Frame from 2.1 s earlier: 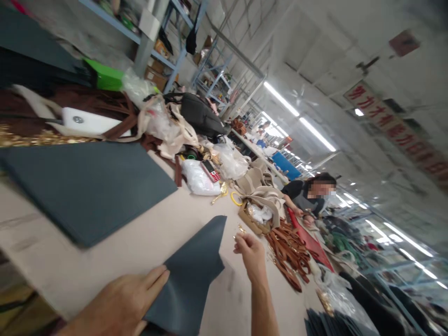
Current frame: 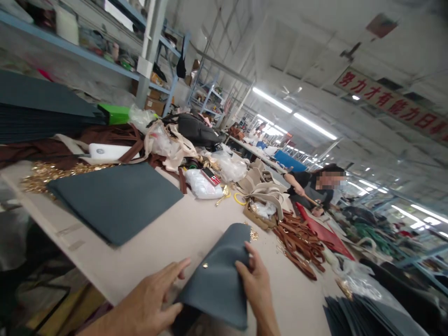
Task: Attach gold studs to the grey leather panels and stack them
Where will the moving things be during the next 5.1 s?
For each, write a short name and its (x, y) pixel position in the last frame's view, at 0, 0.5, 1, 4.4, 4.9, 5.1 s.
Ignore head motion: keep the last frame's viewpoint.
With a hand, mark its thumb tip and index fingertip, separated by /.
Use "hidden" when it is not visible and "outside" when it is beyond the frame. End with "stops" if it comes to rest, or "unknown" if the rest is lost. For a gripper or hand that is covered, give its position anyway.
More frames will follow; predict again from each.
grey leather panel: (218, 277) (242, 280) (270, 283) stops
grey leather panel: (118, 197) (118, 197) (118, 197) (198, 263) (189, 265) (187, 264)
left hand: (165, 308)/(192, 264) (169, 288)/(178, 250) (150, 299)/(164, 248) (146, 316)/(181, 274) (158, 308)/(175, 287) (160, 307)/(178, 284)

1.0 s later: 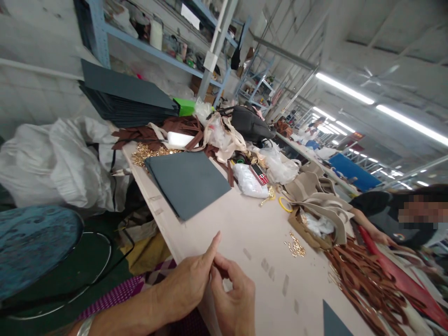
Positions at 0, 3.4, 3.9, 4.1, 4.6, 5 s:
grey leather panel: (189, 181) (248, 259) (244, 259) (242, 257) (240, 254) (247, 258)
left hand: (208, 276)/(220, 235) (198, 285)/(227, 261) (210, 284)/(224, 272) (211, 284)/(225, 270) (212, 286)/(228, 273) (205, 278)/(227, 268)
right hand: (216, 270)/(208, 258) (291, 244)/(291, 251) (231, 255)/(226, 261) (231, 255)/(225, 260) (229, 255)/(227, 258) (227, 255)/(228, 252)

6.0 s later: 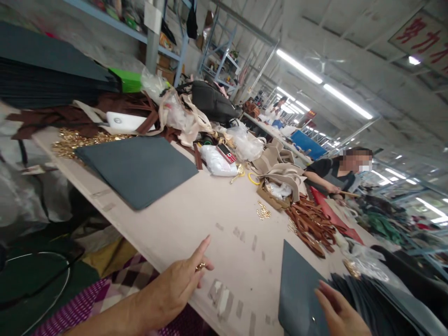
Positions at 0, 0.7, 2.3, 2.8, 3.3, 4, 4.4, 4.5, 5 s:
grey leather panel: (140, 168) (140, 168) (158, 232) (217, 236) (215, 237) (209, 233) (204, 231) (218, 217) (211, 214)
handful of gold studs: (200, 267) (144, 247) hidden hidden hidden hidden hidden hidden hidden
left hand: (197, 270)/(209, 237) (149, 244)/(159, 222) (141, 232)/(149, 245) (172, 259)/(198, 236) (167, 267)/(196, 240) (183, 266)/(198, 249) (189, 266)/(194, 254) (193, 257)/(192, 254) (193, 258)/(193, 255)

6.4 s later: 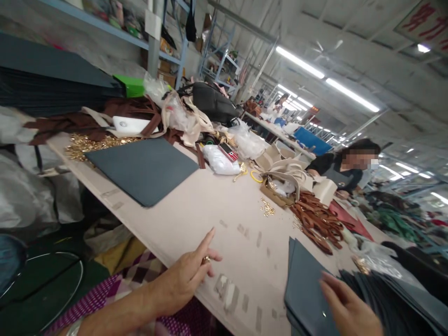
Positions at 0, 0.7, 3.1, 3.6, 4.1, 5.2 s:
grey leather panel: (309, 291) (300, 258) stops
grey leather panel: (143, 168) (143, 168) (156, 236) (159, 235) (157, 235) (199, 235)
right hand: (325, 287)/(322, 281) (193, 253)/(181, 248) (161, 224)/(168, 230) (166, 222)/(173, 227) (163, 231)/(168, 234) (190, 230)/(192, 233)

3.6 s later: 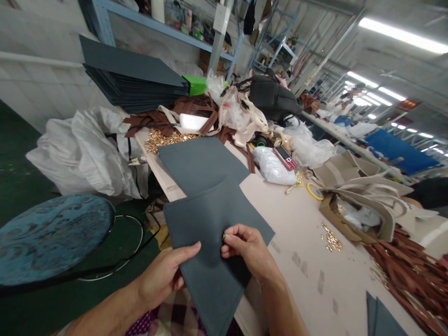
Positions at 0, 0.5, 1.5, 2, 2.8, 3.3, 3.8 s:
grey leather panel: (216, 247) (216, 249) (257, 260) (272, 264) (275, 265) (275, 268) (274, 259)
gold stud: (224, 237) (221, 246) hidden hidden hidden hidden hidden
right hand: (224, 235)/(226, 239) (221, 245)/(222, 247) (243, 246)/(244, 250) (338, 255)/(328, 246) (310, 242)/(304, 244) (257, 258)/(251, 263) (255, 257)/(252, 259)

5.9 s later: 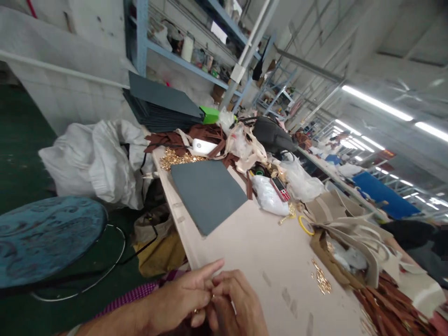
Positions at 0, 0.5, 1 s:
left hand: (218, 301)/(225, 260) (183, 256)/(196, 230) (176, 245)/(185, 215)
right hand: (217, 293)/(212, 301) (187, 254)/(190, 266) (191, 239)/(183, 249)

